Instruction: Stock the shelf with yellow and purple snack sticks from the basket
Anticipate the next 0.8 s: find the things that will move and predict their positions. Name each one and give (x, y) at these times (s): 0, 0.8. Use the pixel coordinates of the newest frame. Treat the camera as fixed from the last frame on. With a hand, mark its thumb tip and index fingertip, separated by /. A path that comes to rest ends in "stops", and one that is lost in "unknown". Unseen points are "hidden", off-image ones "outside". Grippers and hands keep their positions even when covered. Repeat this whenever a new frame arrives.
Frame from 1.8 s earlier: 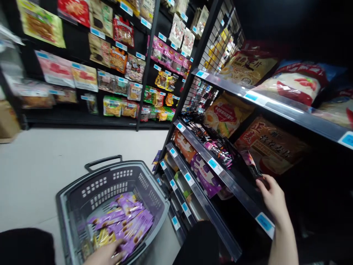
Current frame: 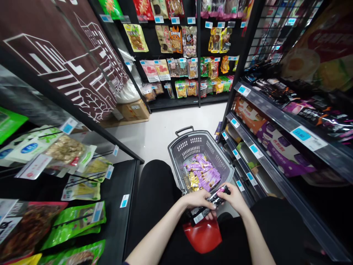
left hand: (215, 210)/(217, 212) (206, 221)/(211, 217)
right hand: (219, 192)/(221, 191) (227, 191)/(226, 193)

